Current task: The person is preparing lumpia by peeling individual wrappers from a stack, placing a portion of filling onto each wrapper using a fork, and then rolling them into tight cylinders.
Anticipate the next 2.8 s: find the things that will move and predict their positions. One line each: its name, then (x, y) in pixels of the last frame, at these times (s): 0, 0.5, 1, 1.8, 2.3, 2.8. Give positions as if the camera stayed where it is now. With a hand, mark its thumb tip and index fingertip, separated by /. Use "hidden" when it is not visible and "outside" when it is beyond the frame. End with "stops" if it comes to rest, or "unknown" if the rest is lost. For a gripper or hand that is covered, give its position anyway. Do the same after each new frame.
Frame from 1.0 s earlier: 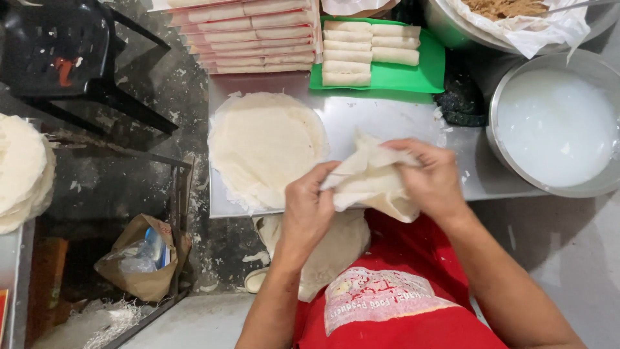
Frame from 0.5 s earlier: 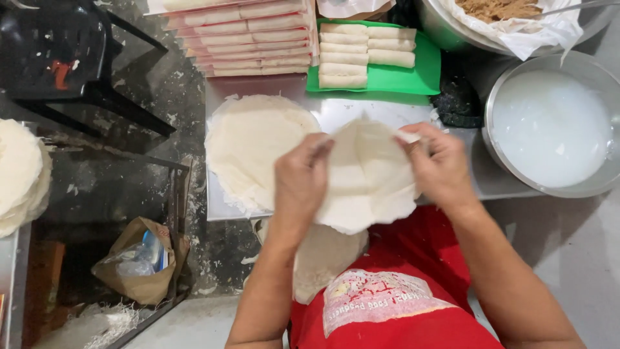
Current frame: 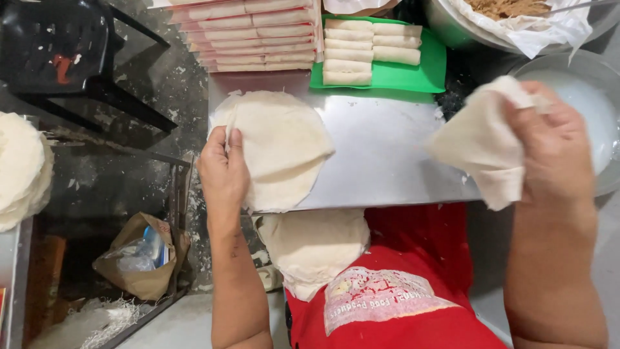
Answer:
thin round lumpia wrapper: (481, 141) (379, 153) (385, 146) stops
thin round lumpia wrapper: (277, 150) (270, 152) (267, 150) (281, 161) (329, 166) (340, 189)
left hand: (235, 129)/(242, 147) (218, 175)/(212, 153) (276, 221)/(201, 184) (272, 183)/(219, 141) (300, 173)/(287, 141) (317, 164)/(323, 158)
right hand: (500, 102)/(501, 100) (407, 139)/(412, 113) (284, 209)/(286, 205) (309, 171)/(294, 172) (338, 138)/(338, 134) (339, 173)/(341, 156)

